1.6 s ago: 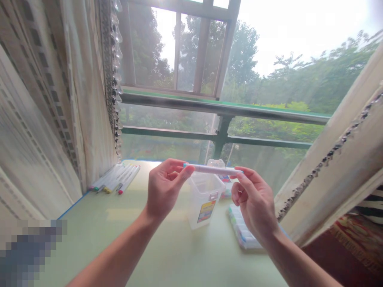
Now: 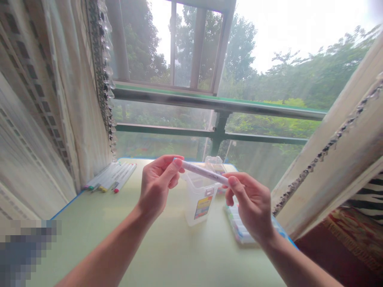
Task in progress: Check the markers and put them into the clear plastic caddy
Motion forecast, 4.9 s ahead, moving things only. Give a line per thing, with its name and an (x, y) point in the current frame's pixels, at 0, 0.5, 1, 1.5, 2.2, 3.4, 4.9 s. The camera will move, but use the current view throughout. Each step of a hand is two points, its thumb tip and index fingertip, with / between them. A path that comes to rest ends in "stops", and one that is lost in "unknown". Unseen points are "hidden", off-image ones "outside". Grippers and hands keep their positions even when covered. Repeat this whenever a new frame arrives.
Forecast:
white marker with teal ends: (204, 172) (216, 159) (204, 171) (230, 167) (230, 118) (208, 176) (210, 190)
clear plastic caddy with colorful label: (200, 197) (189, 185) (189, 179) (199, 190) (205, 194) (203, 199) (202, 198)
left hand: (183, 159)/(184, 161) (191, 173)/(185, 156) (193, 180)/(179, 165) (199, 195)/(196, 165) (200, 202)/(202, 172) (205, 195)/(197, 179) (208, 199)/(199, 175)
right hand: (229, 177)/(223, 182) (227, 176)/(221, 172) (211, 179)/(204, 185) (233, 172)/(226, 173) (215, 123)/(219, 127) (204, 179)/(211, 177) (200, 156)/(213, 160)

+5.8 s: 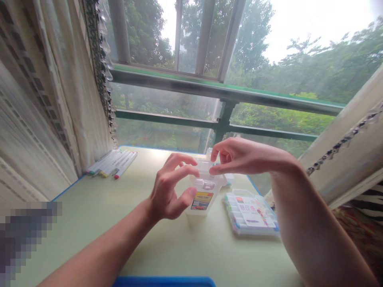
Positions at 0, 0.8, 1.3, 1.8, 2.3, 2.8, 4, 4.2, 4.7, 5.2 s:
white marker with red ends: (126, 164) (126, 164) (126, 164) (126, 164) (126, 164) (126, 164) (151, 161) (169, 148) (187, 145) (188, 137)
left hand: (192, 189)/(199, 182) (189, 178)/(198, 174) (191, 174)/(197, 176) (183, 167)/(194, 171) (169, 161)/(173, 164) (154, 165)/(156, 162) (155, 164)/(153, 161) (165, 155)/(167, 149) (182, 159)/(185, 148) (174, 151)/(174, 147)
right hand: (211, 174)/(214, 167) (213, 180)/(211, 164) (213, 181)/(209, 165) (209, 156)/(216, 163) (213, 139)/(223, 149) (207, 139)/(213, 148) (205, 142)/(214, 151) (206, 137)/(212, 145) (198, 141)/(198, 137) (214, 123)/(214, 126)

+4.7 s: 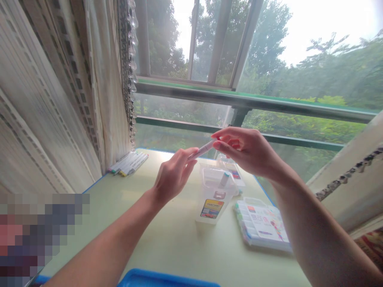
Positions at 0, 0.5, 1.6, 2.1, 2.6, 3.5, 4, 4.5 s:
white marker with red ends: (201, 151) (192, 142) hidden hidden hidden hidden hidden (181, 153)
left hand: (194, 163)/(197, 152) (188, 155)/(188, 152) (178, 156)/(180, 159) (172, 150)/(180, 157) (171, 154)/(181, 158) (173, 158)/(180, 158) (171, 151)/(180, 158) (171, 151)/(176, 154)
right hand: (211, 148)/(211, 143) (227, 131)/(226, 133) (224, 172)/(226, 169) (219, 162)/(219, 160) (218, 161)/(217, 157) (218, 152)/(216, 154) (217, 154)/(213, 153) (219, 146)/(212, 146)

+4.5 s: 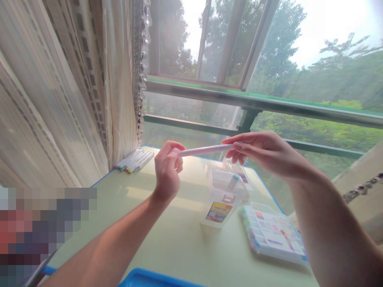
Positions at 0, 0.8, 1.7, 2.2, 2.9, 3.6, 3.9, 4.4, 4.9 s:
white marker with red ends: (205, 150) (204, 149) (206, 147) (207, 147) (219, 158) (204, 143) (205, 149) (205, 151) (216, 144)
left hand: (179, 150)/(184, 153) (179, 148)/(183, 152) (182, 151)/(183, 149) (184, 150)/(184, 150) (218, 175)/(220, 167) (184, 143)/(186, 138) (186, 151)/(188, 147) (189, 155)/(192, 151) (191, 149)/(194, 147)
right hand: (230, 146)/(222, 147) (231, 147)/(223, 145) (230, 144)/(225, 145) (228, 147)/(226, 144) (222, 155)/(219, 151) (226, 150)/(224, 143) (216, 159)/(216, 147) (214, 163)/(214, 152) (240, 138)/(237, 137)

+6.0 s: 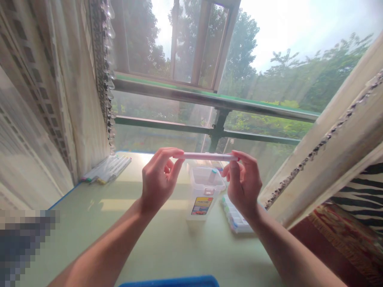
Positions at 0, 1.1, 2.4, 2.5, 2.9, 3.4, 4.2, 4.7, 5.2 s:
white marker with red ends: (208, 156) (209, 159) (214, 142) (213, 135) (219, 138) (200, 158) (197, 171) (198, 169) (198, 173)
left hand: (182, 159)/(183, 156) (186, 161)/(189, 160) (191, 164)/(193, 161) (190, 164)/(192, 161) (185, 163)/(190, 164) (187, 165)/(190, 166) (198, 169)/(197, 168) (199, 176)/(194, 165) (200, 177)/(195, 165)
right hand: (231, 164)/(230, 155) (232, 162)/(229, 159) (235, 125)/(234, 119) (235, 110)/(234, 107) (235, 107)/(229, 106) (201, 143)/(199, 143) (199, 162)/(199, 165) (198, 169)/(199, 171) (202, 172)/(202, 175)

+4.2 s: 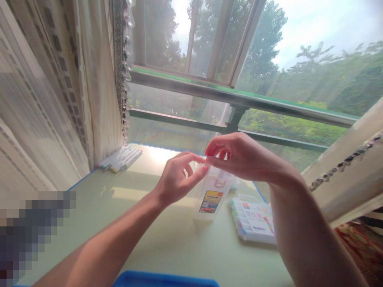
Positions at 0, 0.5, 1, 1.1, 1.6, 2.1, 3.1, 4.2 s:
white marker with red ends: (207, 169) (208, 168) (207, 171) (207, 171) (207, 173) (206, 181) stops
left hand: (209, 168)/(207, 166) (210, 175)/(205, 163) (210, 176)/(206, 163) (209, 176)/(206, 164) (210, 175)/(206, 163) (205, 169)/(204, 165) (195, 159)/(199, 170) (196, 161)/(199, 170)
right hand: (210, 160)/(210, 163) (209, 167)/(209, 169) (212, 171)/(212, 174) (212, 171)/(211, 173) (212, 172)/(213, 169) (210, 157)/(220, 169) (211, 152)/(217, 162) (210, 151)/(218, 161)

